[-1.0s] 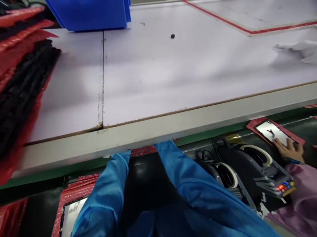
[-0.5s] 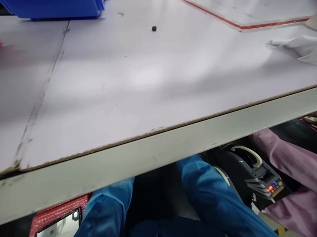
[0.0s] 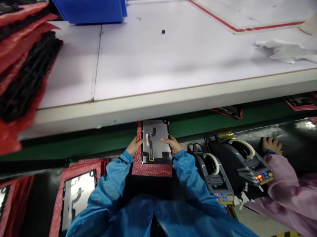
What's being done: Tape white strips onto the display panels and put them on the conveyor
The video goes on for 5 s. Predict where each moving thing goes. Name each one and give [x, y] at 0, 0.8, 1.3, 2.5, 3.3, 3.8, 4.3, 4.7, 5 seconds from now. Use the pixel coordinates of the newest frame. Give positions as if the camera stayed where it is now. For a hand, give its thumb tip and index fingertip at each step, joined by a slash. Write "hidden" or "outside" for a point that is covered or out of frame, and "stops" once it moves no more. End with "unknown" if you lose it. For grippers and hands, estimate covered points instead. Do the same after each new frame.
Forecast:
display panel on red bubble sleeve: [156, 142] [151, 193] stops
white tape strip: hidden [216, 206] [218, 205] [148, 180] [147, 178] hidden hidden hidden hidden
white tape strip: hidden hidden hidden hidden [217, 203] [233, 210] [234, 211] [177, 202] [174, 191]
white tape strip: hidden hidden hidden hidden hidden hidden [218, 207] [171, 212] [165, 201]
left hand: [144, 143]/[143, 141] [137, 191]/[134, 180] [138, 191]/[129, 181] [146, 190]/[149, 182] [145, 189]/[147, 180] [150, 191]/[152, 182] [163, 200]/[164, 192] [171, 205]/[167, 204] [163, 196]/[160, 198]
right hand: [161, 138]/[162, 135] [162, 179]/[165, 164] [221, 204]/[216, 203] [150, 175]/[150, 176] [217, 208]/[212, 205] [231, 213]/[231, 209] [218, 207]/[232, 212] [173, 212]/[181, 204] [169, 203]/[176, 192]

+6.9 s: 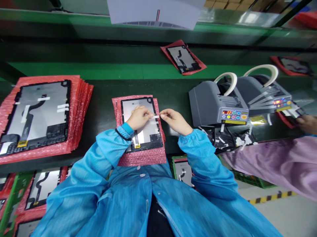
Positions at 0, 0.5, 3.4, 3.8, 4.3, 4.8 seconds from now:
display panel on red bubble sleeve: [183, 59] [183, 59] [142, 54] [138, 119] [138, 122] [136, 122]
white tape strip: [156, 117] [155, 119] [59, 106] stops
white tape strip: hidden hidden hidden [221, 129] [221, 129] [195, 117]
left hand: [151, 116]/[150, 118] [152, 117]/[150, 121] [132, 124]/[137, 117] unknown
right hand: [159, 116]/[158, 117] [158, 118]/[158, 121] [147, 54]/[151, 54] [151, 130]/[154, 120] [195, 126]/[192, 134] [197, 118]/[194, 121]

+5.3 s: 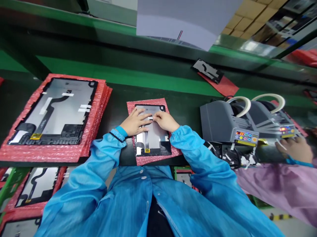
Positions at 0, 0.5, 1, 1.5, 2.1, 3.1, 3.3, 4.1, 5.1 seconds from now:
display panel on red bubble sleeve: [153, 130] [153, 130] [153, 130] [153, 130] [151, 124] [151, 128] stops
white tape strip: hidden [234, 147] [234, 147] [253, 154] [264, 153] [182, 114] [181, 114] [174, 117] [166, 124]
white tape strip: hidden hidden hidden hidden [238, 146] [171, 125] [170, 125] [166, 129] [165, 129]
left hand: [148, 130]/[152, 122] [149, 131]/[152, 122] [150, 125]/[151, 119] [175, 160]/[183, 140] [179, 157]/[176, 147] [168, 125]/[164, 127] [166, 125]/[163, 127] [163, 127]/[160, 131] [162, 120]/[160, 124]
right hand: [153, 118]/[152, 121] [149, 117]/[152, 120] [233, 150]/[219, 153] [250, 154]/[241, 154] [239, 148]/[251, 155] [174, 126]/[180, 119] [171, 125]/[179, 119] [168, 129]/[173, 120] [166, 123]/[168, 125]

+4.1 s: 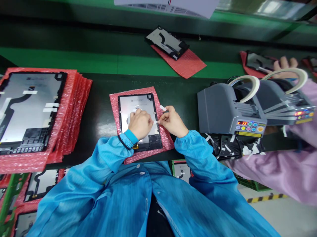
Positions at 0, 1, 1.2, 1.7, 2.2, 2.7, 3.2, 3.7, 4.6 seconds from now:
display panel on red bubble sleeve: [140, 122] [140, 122] [140, 122] [140, 122] [140, 122] [141, 124] [138, 136] [1, 117] [1, 123]
display panel with flex cable: [167, 43] [167, 43] [167, 43] [167, 43] [167, 43] [167, 43] [167, 43] [167, 43] [107, 36]
red bubble sleeve: [185, 63] [185, 63] [185, 63] [185, 63] [185, 63] [185, 63] [185, 63] [185, 63] [116, 64]
white tape strip: [163, 108] [154, 117] [154, 118] [154, 119] [155, 120] [155, 120] [155, 120] hidden hidden
left hand: [152, 121]/[150, 125] [151, 113]/[149, 118] [152, 115]/[149, 119] [151, 116]/[149, 120] [144, 117]/[142, 114] [119, 126]/[119, 129] [105, 124]/[108, 132] outside unknown
right hand: [158, 122]/[163, 112] [155, 115]/[158, 118] [157, 116]/[157, 118] [154, 117]/[157, 119] [157, 125]/[154, 120] [156, 112]/[159, 113] [149, 132]/[148, 114] [26, 99]/[35, 86] [115, 42]/[121, 43]

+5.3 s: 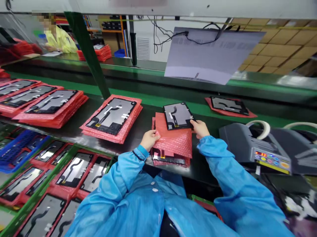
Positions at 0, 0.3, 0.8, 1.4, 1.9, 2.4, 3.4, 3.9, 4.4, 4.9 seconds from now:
display panel with flex cable: [179, 116] [190, 115] [172, 139] [171, 139] [171, 139] [171, 139] [171, 139] [171, 139] [171, 139] hidden
red bubble sleeve: [172, 138] [173, 142] [172, 152] [170, 153] [170, 153] [170, 153] [170, 153] [170, 153] [170, 153] hidden
display panel on red bubble sleeve: [229, 105] [229, 105] [229, 105] [229, 105] [229, 105] [229, 105] [203, 104] [188, 103] [182, 137] [178, 138]
white tape strip: [258, 170] [258, 170] [258, 170] [220, 145] [169, 131] [168, 130] [169, 127] hidden hidden hidden
left hand: [161, 136]/[161, 132] [156, 146]/[153, 137] [154, 146]/[153, 140] [164, 136]/[166, 134] [164, 143]/[169, 134] [164, 143]/[169, 134] [164, 128]/[165, 125] [171, 110]/[170, 114] [168, 125]/[167, 123] [165, 122]/[165, 120]
right hand: [189, 120]/[191, 121] [201, 122]/[205, 129] [204, 157]/[207, 167] [222, 147]/[220, 151] [172, 130]/[170, 132] [168, 129]/[170, 132] unknown

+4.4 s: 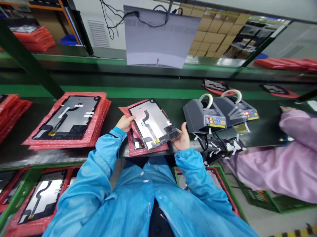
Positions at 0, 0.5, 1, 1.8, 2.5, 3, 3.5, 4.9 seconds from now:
display panel on red bubble sleeve: [153, 123] [150, 125] [145, 129] stops
white tape strip: [210, 131] [210, 131] [210, 131] [145, 119] [144, 120] hidden hidden hidden
white tape strip: hidden hidden hidden hidden [205, 129] [211, 129] [226, 131] [166, 113]
white tape strip: hidden hidden hidden hidden hidden hidden [212, 131] [160, 125]
left hand: [139, 115]/[138, 113] [136, 112]/[136, 111] [131, 118]/[123, 110] [142, 130]/[145, 123] [143, 130]/[145, 122] [150, 127]/[153, 120] [159, 128]/[161, 124] [157, 124]/[155, 127]
right hand: [180, 122]/[170, 127] [170, 143]/[173, 147] [188, 141]/[188, 148] [147, 118]/[147, 121] [149, 118]/[157, 120] [216, 130]/[212, 136] [217, 131]/[221, 136] [161, 124]/[167, 118]

